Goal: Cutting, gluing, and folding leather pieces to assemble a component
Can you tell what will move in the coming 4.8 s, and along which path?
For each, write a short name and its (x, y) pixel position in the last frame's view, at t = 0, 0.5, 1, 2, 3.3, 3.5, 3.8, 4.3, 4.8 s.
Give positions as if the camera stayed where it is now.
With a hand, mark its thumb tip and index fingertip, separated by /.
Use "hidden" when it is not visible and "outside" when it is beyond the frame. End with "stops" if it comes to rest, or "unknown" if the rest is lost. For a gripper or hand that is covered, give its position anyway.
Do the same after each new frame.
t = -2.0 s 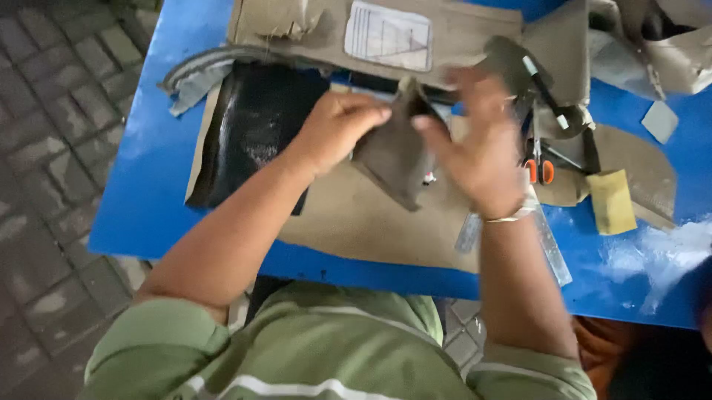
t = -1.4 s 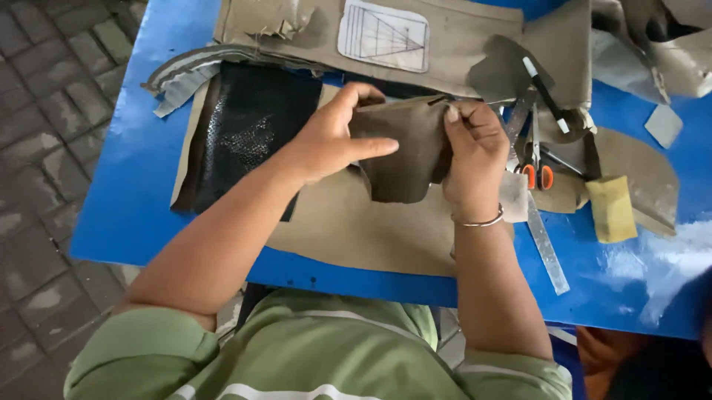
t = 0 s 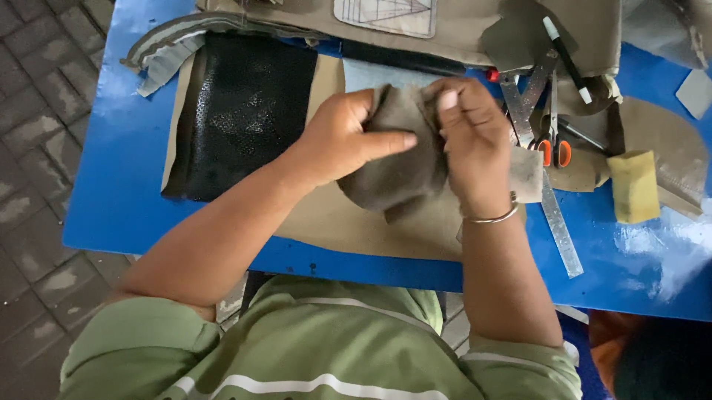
small grey-brown leather piece: (398, 158) (392, 147) (417, 97) (414, 96) (418, 108) (412, 106) (416, 101) (405, 104) (411, 101)
left hand: (415, 139)/(405, 124) (407, 126)/(393, 120) (419, 131)/(415, 94) (408, 121)/(412, 106) (408, 121)/(411, 116) (406, 114)/(405, 111) (406, 118)/(405, 113) (407, 111)/(397, 96) (403, 114)/(409, 104)
right hand: (447, 92)/(429, 98) (425, 107)/(426, 114) (444, 104)/(443, 104) (427, 107)/(430, 106) (443, 116)/(443, 121) (432, 114)/(436, 116) (423, 119)/(430, 118) (440, 111)/(437, 112) (427, 109)/(427, 115)

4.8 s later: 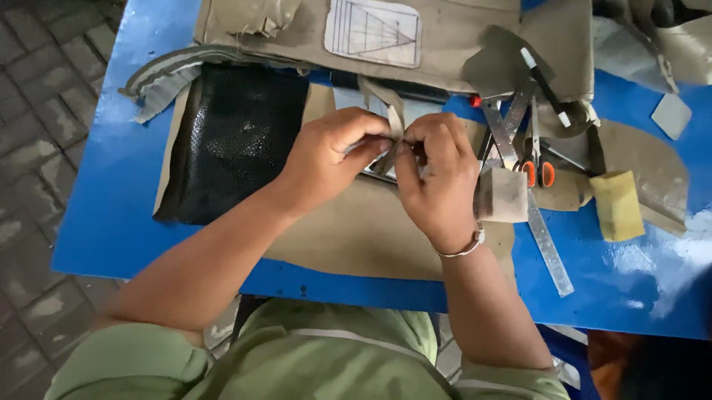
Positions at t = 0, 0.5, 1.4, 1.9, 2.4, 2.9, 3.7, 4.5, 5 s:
small grey-brown leather piece: (394, 128) (396, 137) (396, 140) (380, 148) (380, 149) (378, 186) (381, 146) stops
left hand: (388, 140)/(392, 131) (391, 146)/(394, 130) (389, 142)/(391, 125) (381, 125)/(372, 86) (376, 131)/(369, 125) (379, 133)/(375, 132) (383, 128)/(373, 125) (378, 125)/(371, 123) (374, 134)/(377, 115)
right hand: (409, 135)/(410, 141) (411, 141)/(416, 144) (451, 127)/(430, 143) (415, 135)/(432, 115) (395, 150)/(407, 127) (410, 136)/(407, 138) (395, 132)/(401, 130) (405, 133)/(430, 109) (405, 133)/(411, 131)

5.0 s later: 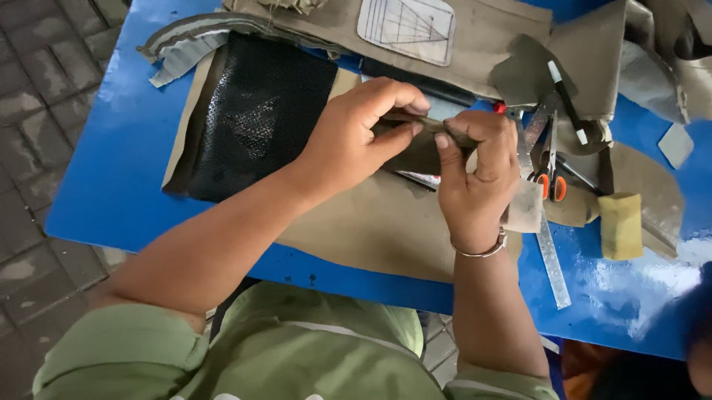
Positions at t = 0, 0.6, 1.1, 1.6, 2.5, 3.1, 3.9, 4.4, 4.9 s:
small grey-brown leather piece: (423, 142) (439, 117) (429, 123) (432, 138) (423, 132) (426, 116) (426, 128) (419, 121) (420, 122)
left hand: (414, 128)/(423, 108) (432, 138)/(436, 116) (425, 133)/(420, 125) (427, 139)/(426, 132) (416, 124)/(418, 127) (420, 128)/(422, 120) (429, 136)/(431, 130) (416, 112)/(406, 121) (427, 132)/(421, 126)
right hand: (447, 130)/(454, 129) (457, 127)/(473, 129) (448, 126)/(450, 128) (469, 129)/(460, 144) (443, 162)/(438, 176) (435, 141)/(461, 133) (452, 128)/(446, 133) (457, 134)/(451, 141) (443, 129)/(457, 110)

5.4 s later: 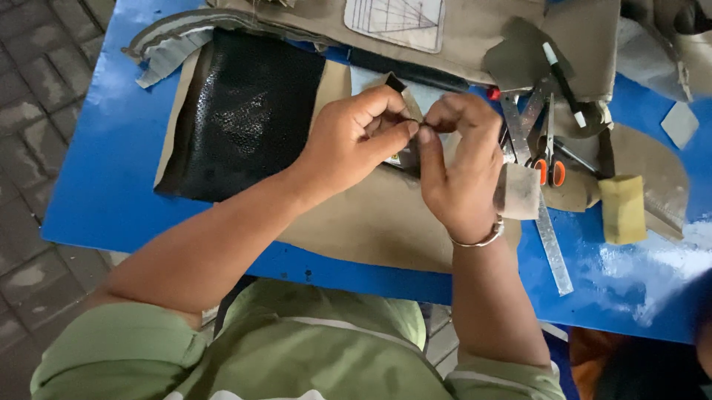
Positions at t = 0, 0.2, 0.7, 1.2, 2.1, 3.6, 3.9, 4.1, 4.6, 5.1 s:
left hand: (414, 128)/(407, 125) (414, 134)/(404, 131) (410, 119)/(391, 90) (418, 124)/(415, 102) (394, 114)/(388, 115) (409, 100)/(393, 103) (395, 101)/(386, 115) (396, 119)/(395, 119) (413, 111)/(399, 107) (401, 122)/(394, 120)
right hand: (435, 124)/(453, 99) (447, 115)/(470, 99) (415, 136)/(442, 101) (418, 129)/(447, 96) (408, 132)/(432, 92) (420, 128)/(438, 95) (412, 132)/(429, 101) (421, 126)/(434, 97) stops

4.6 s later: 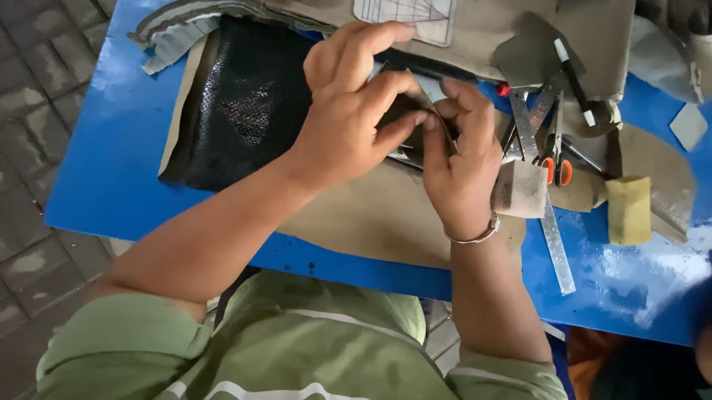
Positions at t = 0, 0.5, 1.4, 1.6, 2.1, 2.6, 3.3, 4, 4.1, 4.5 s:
small grey-brown leather piece: (416, 109) (420, 115) (411, 110) (424, 100) (423, 94) (416, 100) (435, 105) (429, 132) (425, 126) (431, 114)
left hand: (424, 102)/(410, 97) (411, 113)/(405, 111) (403, 83)/(401, 83) (417, 105)/(408, 88) (426, 121)/(419, 98) (416, 116)/(412, 84) (415, 127)/(434, 81) (409, 126)/(439, 81) (413, 127)/(436, 83) (425, 142)/(437, 85)
right hand: (433, 117)/(451, 86) (431, 118)/(446, 87) (431, 120)/(440, 89) (443, 115)/(460, 89) (426, 129)/(444, 85) (426, 128)/(444, 86) (443, 123)/(446, 122) (463, 119)/(493, 105) (441, 127)/(479, 106) (442, 122)/(473, 92)

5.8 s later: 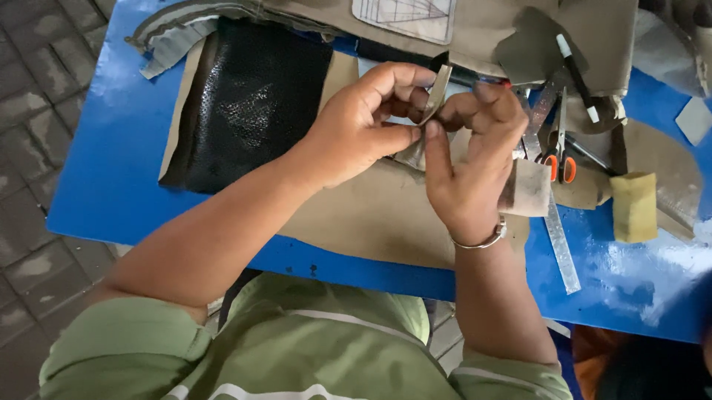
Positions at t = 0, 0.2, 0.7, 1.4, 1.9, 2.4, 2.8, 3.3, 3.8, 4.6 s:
small grey-brown leather piece: (432, 113) (432, 114) (432, 128) (429, 100) (430, 103) (433, 111) (416, 114) (418, 108) (411, 107) (412, 118)
left hand: (421, 133)/(431, 80) (415, 132)/(432, 85) (426, 136)/(437, 99) (421, 125)/(425, 103) (417, 128)/(429, 101) (413, 133)/(435, 99) (420, 118)/(415, 98) (411, 106)/(410, 94) (407, 101)/(407, 92) (412, 109)/(408, 97)
right hand: (435, 124)/(480, 96) (437, 125)/(477, 98) (451, 135)/(478, 111) (440, 132)/(474, 96) (435, 131)/(459, 100) (444, 137)/(460, 105) (449, 129)/(463, 107) (448, 123)/(488, 79) (482, 109)/(512, 85) (455, 113)/(484, 88)

